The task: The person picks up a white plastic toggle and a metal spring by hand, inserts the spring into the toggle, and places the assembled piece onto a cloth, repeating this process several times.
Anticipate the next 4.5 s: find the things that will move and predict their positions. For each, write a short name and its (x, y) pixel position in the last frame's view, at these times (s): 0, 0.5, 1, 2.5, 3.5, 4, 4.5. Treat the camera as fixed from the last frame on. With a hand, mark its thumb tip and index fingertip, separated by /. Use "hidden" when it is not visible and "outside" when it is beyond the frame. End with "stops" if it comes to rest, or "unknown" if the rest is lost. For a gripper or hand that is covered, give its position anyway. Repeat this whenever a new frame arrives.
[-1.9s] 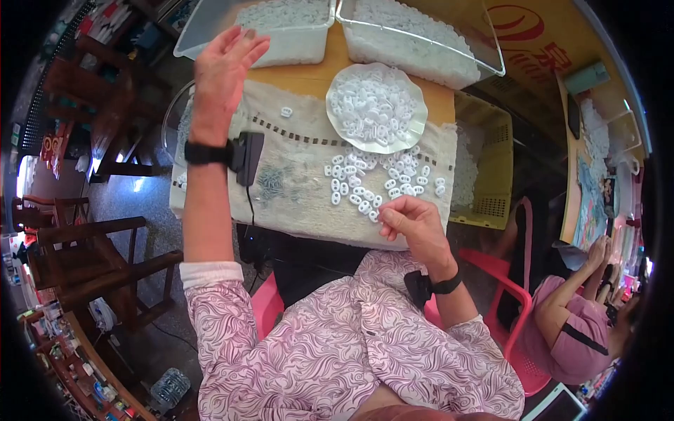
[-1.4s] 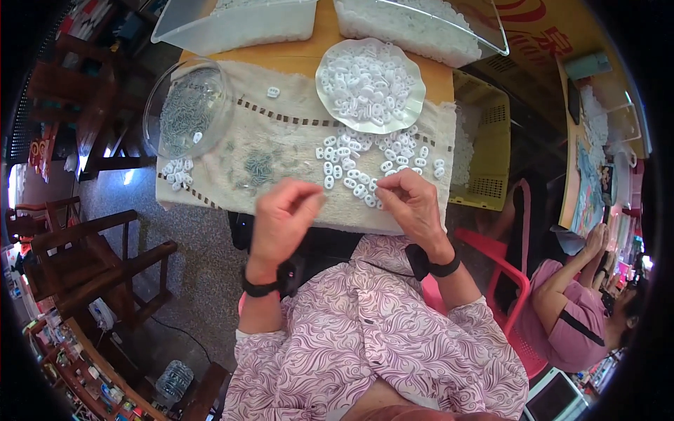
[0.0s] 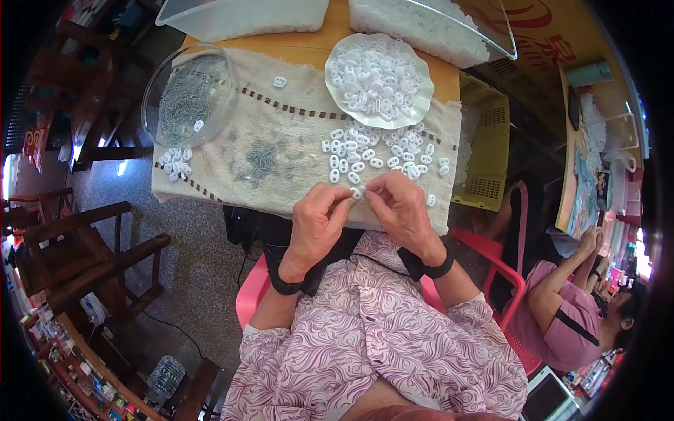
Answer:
small metal spring: hidden hidden hidden hidden (276, 167) (297, 163) (341, 189)
left hand: (348, 203)/(349, 196) (355, 205)/(355, 202) (340, 196)/(347, 199) (276, 170)/(274, 167) (278, 173)/(273, 168) (292, 169)/(293, 161) (332, 187)/(339, 184)
right hand: (372, 195)/(374, 190) (367, 203)/(364, 197) (357, 200)/(352, 192) (354, 202)/(351, 195) (357, 201)/(355, 194) (355, 202)/(352, 193) (356, 192)/(351, 183)

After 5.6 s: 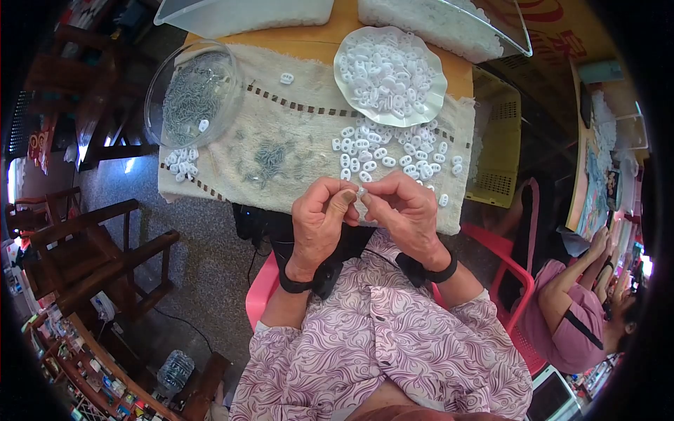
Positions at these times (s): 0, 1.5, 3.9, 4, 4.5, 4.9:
small white plastic toggle insert: (361, 192) (366, 188) (391, 190) stops
white oval two-hole toggle shell: hidden hidden (365, 193) (364, 194) (354, 193) (351, 186)
left hand: (351, 191)/(355, 191) (357, 187)/(358, 189) (363, 200)/(363, 184) (364, 202)/(363, 185) (351, 199)/(358, 182) (346, 188)/(352, 176)
right hand: (369, 198)/(367, 189) (374, 195)/(374, 189) (400, 192)/(397, 186) (401, 192)/(397, 186) (395, 195)/(391, 188) (393, 193)/(389, 187)

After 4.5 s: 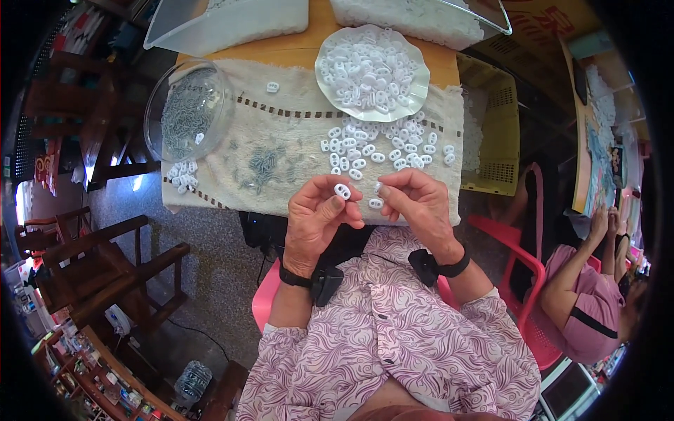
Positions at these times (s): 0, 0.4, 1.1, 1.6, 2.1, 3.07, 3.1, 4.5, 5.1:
small white plastic toggle insert: (378, 187) (376, 186) (368, 178) (368, 173) (369, 173) (364, 187) stops
white oval two-hole toggle shell: (342, 192) (340, 185) (357, 182) (360, 184) (357, 180) (348, 185) (348, 185) (351, 187) (354, 187)
left hand: (339, 198)/(346, 181) (335, 187)/(340, 175) (352, 187)/(353, 175) (358, 189)/(359, 177) (351, 189)/(355, 168) (348, 193)/(348, 174) (348, 193)/(348, 175) (351, 195)/(351, 177) (355, 195)/(353, 178)
right hand: (384, 190)/(381, 184) (383, 189)/(379, 183) (375, 181)/(372, 175) (376, 176)/(372, 170) (377, 174)/(373, 167) (370, 189)/(370, 185) stops

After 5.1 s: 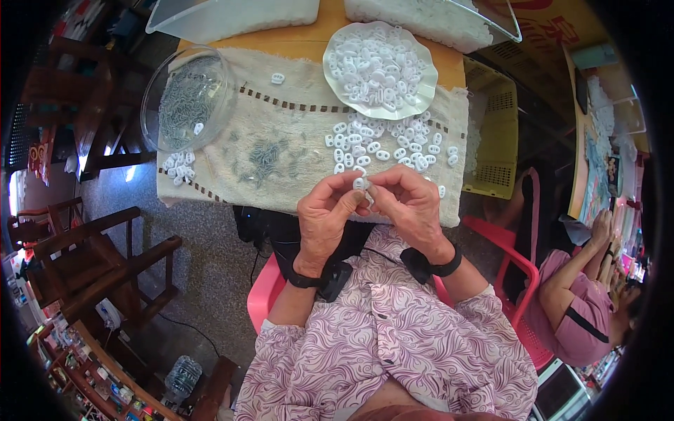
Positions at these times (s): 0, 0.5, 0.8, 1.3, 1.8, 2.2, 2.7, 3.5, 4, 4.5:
white oval two-hole toggle shell: (359, 184) (361, 186) (363, 186) (362, 189) (361, 190) (361, 190) (362, 190) (373, 194) (370, 202) (370, 204)
left hand: (360, 192)/(359, 175) (359, 194)/(361, 178) (361, 195)/(363, 177) (360, 197)/(362, 178) (360, 200)/(361, 179) (361, 200)/(362, 179) (361, 199)/(362, 179) (372, 202)/(377, 182) (369, 208)/(375, 190) (371, 211)/(376, 194)
right hand: (374, 189)/(372, 185) (374, 189)/(372, 185) (377, 191)/(373, 184) (374, 191)/(370, 184) (376, 193)/(372, 187) (375, 193)/(374, 189) (375, 193)/(373, 188) (385, 201)/(385, 190) (382, 206)/(382, 201) (379, 208)/(381, 204)

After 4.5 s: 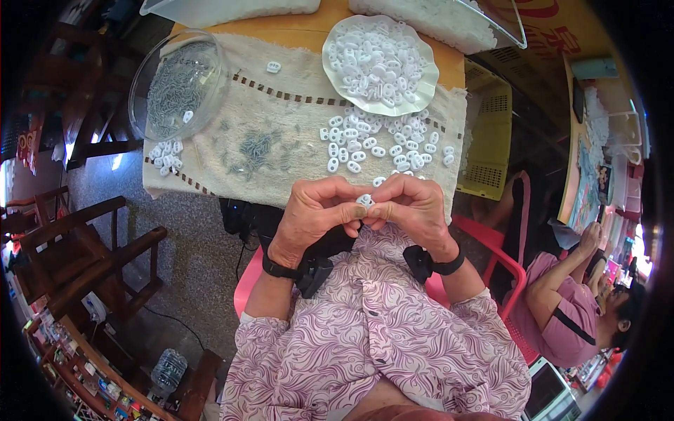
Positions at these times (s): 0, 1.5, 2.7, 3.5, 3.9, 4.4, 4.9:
white oval two-hole toggle shell: (364, 201) (306, 65) hidden hidden hidden hidden hidden
left hand: (365, 208)/(370, 191) (305, 67)/(307, 59) (350, 193)/(350, 186) (356, 194)/(352, 186) (357, 196)/(354, 189) (356, 191)/(352, 183) (353, 192)/(355, 180)
right hand: (373, 206)/(375, 202) (384, 242)/(380, 232) (393, 389)/(393, 396) (385, 172)/(382, 165) (373, 142)/(370, 133) (372, 141)/(370, 135) (380, 177)/(375, 168)

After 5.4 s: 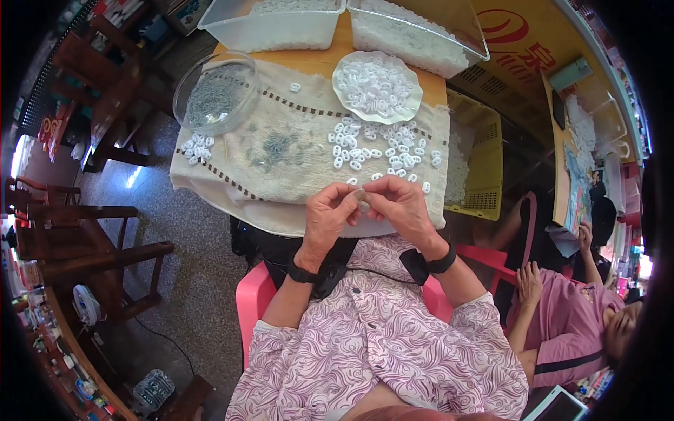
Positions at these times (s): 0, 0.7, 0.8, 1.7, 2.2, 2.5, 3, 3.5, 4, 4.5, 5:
small white plastic toggle insert: (362, 194) (359, 197) (358, 195) (361, 180) (361, 181) stops
left hand: (358, 193)/(361, 192) (353, 196)/(358, 197) (352, 195)/(357, 196) (288, 170)/(283, 165) (285, 169)/(281, 165) (284, 172)/(281, 166) (278, 173)/(279, 166) (282, 171)/(280, 167) (281, 166)/(284, 172) (304, 186)/(302, 181) (295, 185)/(293, 182)

